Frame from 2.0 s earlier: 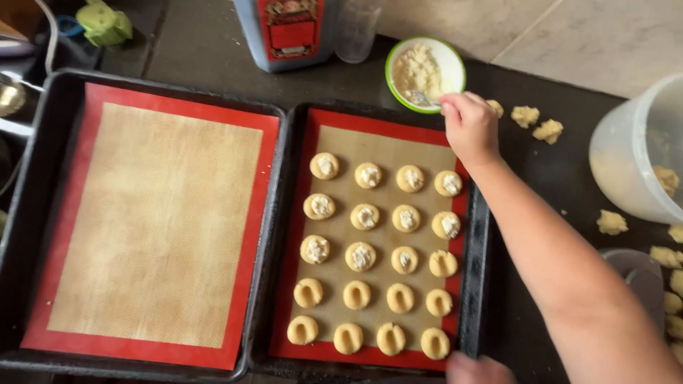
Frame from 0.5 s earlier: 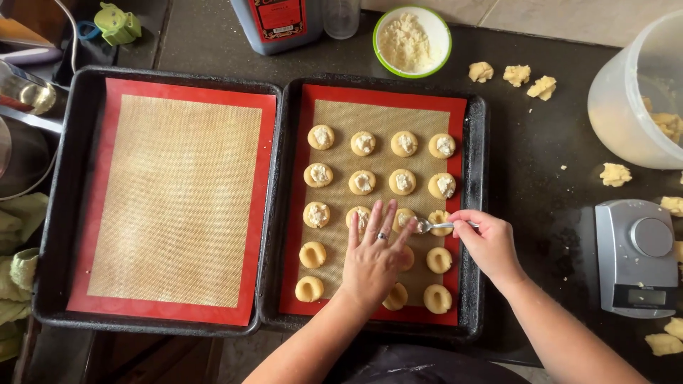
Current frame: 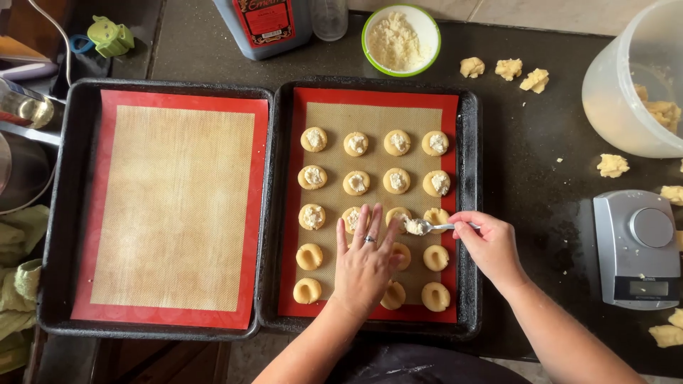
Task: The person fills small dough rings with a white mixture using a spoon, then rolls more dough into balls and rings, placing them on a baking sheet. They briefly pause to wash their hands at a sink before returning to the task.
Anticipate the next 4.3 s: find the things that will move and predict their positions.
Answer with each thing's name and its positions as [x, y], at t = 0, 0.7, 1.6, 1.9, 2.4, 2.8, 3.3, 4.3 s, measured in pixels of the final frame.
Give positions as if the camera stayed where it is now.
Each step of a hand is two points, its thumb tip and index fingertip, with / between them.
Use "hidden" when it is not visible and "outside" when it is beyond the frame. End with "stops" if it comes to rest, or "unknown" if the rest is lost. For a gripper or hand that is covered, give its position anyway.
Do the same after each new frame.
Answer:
small metal spoon: [435, 227] [455, 230] [436, 225] [437, 223] [441, 223] [470, 223] [470, 235] [413, 38]
left hand: [404, 257]/[398, 217] [407, 254]/[407, 216] [412, 255]/[407, 215] [415, 259]/[407, 218] [408, 258]/[399, 216] [442, 270]/[437, 222] [464, 271]/[444, 227] [395, 277]/[377, 240]
right hand: [457, 224]/[448, 217] [478, 229]/[469, 221] [452, 222]/[442, 216] [451, 222]/[441, 216] [464, 224]/[454, 217] [490, 226]/[481, 218] [486, 238]/[477, 234] [433, 37]/[425, 37]

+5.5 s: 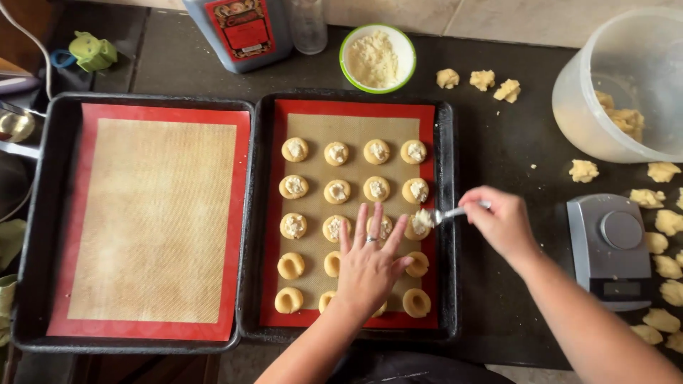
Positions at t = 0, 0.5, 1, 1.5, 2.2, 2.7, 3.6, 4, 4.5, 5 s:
small metal spoon: [449, 213] [455, 226] [458, 228] [467, 250] [443, 271] [445, 270] [403, 72] [394, 82] [424, 148] [445, 268]
left hand: [414, 260]/[406, 217] [432, 263]/[428, 221] [432, 264]/[423, 219] [427, 296]/[420, 255] [436, 316]/[428, 264] [422, 314]/[418, 264] [360, 290]/[340, 259] [362, 299]/[340, 267] [379, 299]/[365, 261] [420, 308]/[425, 263]
right hand: [466, 203]/[460, 201] [470, 221]/[464, 217] [476, 224]/[469, 221] [488, 249]/[481, 246] [461, 273]/[452, 266] [467, 274]/[460, 268] [420, 66]/[411, 64] [412, 79]/[402, 76] [451, 150]/[439, 142] [464, 267]/[454, 262]

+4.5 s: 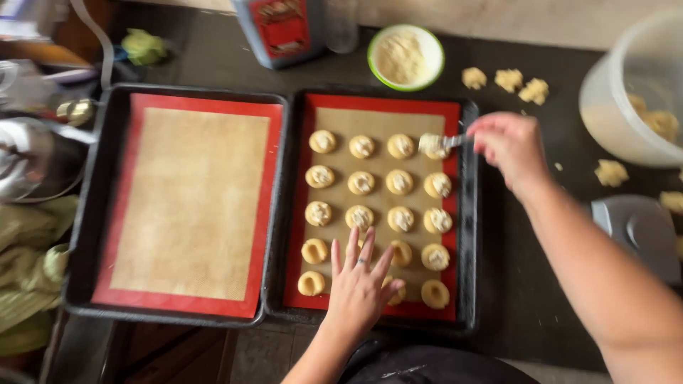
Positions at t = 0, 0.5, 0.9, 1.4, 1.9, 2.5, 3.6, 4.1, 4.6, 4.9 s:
small metal spoon: [454, 141] [469, 260] [479, 263] [477, 261] [448, 250] [426, 254] [424, 34] [403, 67] [426, 70] [453, 172]
left hand: [404, 284]/[391, 247] [444, 296]/[450, 252] [451, 294]/[455, 248] [449, 295]/[448, 246] [421, 281]/[407, 244] [428, 291]/[415, 246] [399, 269]/[374, 234] [393, 265]/[372, 234] [386, 270]/[370, 241] [390, 269]/[382, 237]
right hand: [480, 143]/[469, 135] [489, 259]/[479, 255] [496, 265]/[489, 258] [499, 264]/[491, 256] [468, 253]/[460, 245] [441, 253]/[433, 249] [445, 40]/[435, 35] [422, 69]/[410, 71] [443, 75]/[440, 70] [479, 175]/[473, 167]

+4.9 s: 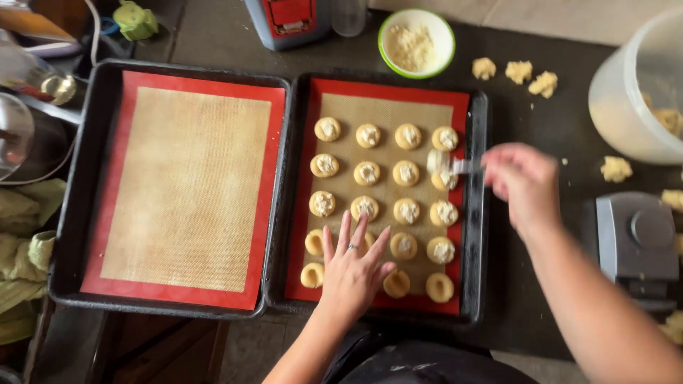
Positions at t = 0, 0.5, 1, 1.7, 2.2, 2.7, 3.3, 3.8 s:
small metal spoon: [461, 166] [443, 250] [448, 251] [415, 244] [394, 242] [396, 241] [424, 57] [422, 69]
left hand: [395, 265]/[387, 232] [426, 285]/[423, 240] [426, 282]/[418, 235] [388, 273]/[368, 237] [396, 282]/[379, 239] [381, 277]/[366, 238] [354, 267]/[338, 244] [349, 265]/[332, 240]
right hand: [488, 170]/[483, 162] [455, 251]/[448, 244] [462, 252]/[456, 246] [429, 244]/[424, 238] [403, 242]/[397, 239] [414, 239]/[407, 236] [441, 59]/[438, 55] [435, 72]/[432, 67]

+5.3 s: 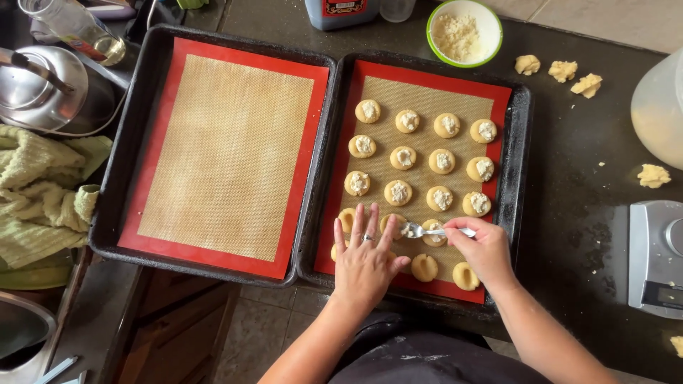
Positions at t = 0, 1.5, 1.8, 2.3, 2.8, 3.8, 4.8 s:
small metal spoon: [433, 231] [478, 62] [454, 117] [377, 222] [384, 225] [473, 41] [387, 204]
left hand: [413, 259]/[396, 218] [345, 258]/[325, 226] [366, 258]/[346, 226] [366, 258]/[352, 229] [384, 261]/[363, 220] [351, 258]/[320, 225] [353, 261]/[322, 223]
right hand: [445, 231]/[442, 224] [498, 63]/[499, 59] [479, 117]/[480, 114] [389, 216]/[387, 211] [393, 225]/[387, 224] [492, 49]/[482, 44] [414, 201]/[406, 196]

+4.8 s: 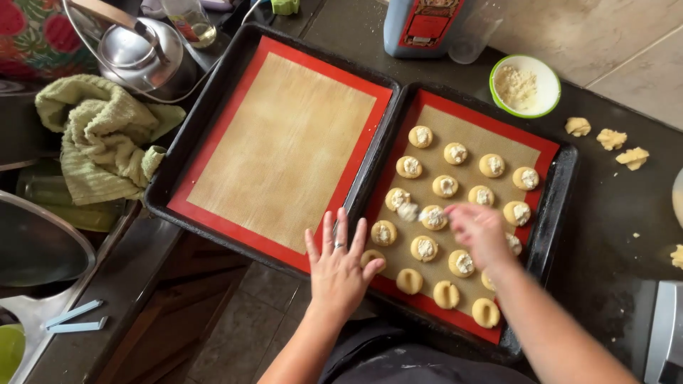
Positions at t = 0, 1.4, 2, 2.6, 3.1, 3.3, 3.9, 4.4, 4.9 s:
small metal spoon: [429, 214] [429, 243] [470, 183] [521, 95] [532, 107] [550, 120] [449, 291] [437, 294] [449, 294]
left hand: [385, 261]/[364, 219] [403, 268]/[387, 225] [406, 273]/[397, 228] [378, 258]/[349, 216] [382, 264]/[363, 222] [397, 287]/[390, 249] [419, 316]/[410, 276] [423, 326]/[426, 282] [424, 322]/[423, 275]
right hand: [455, 217]/[449, 211] [447, 241]/[438, 236] [500, 185]/[493, 187] [529, 104]/[524, 97] [545, 115]/[541, 109] [567, 135]/[567, 131] [471, 298]/[461, 293] [453, 299]/[446, 293] [468, 300]/[460, 295]

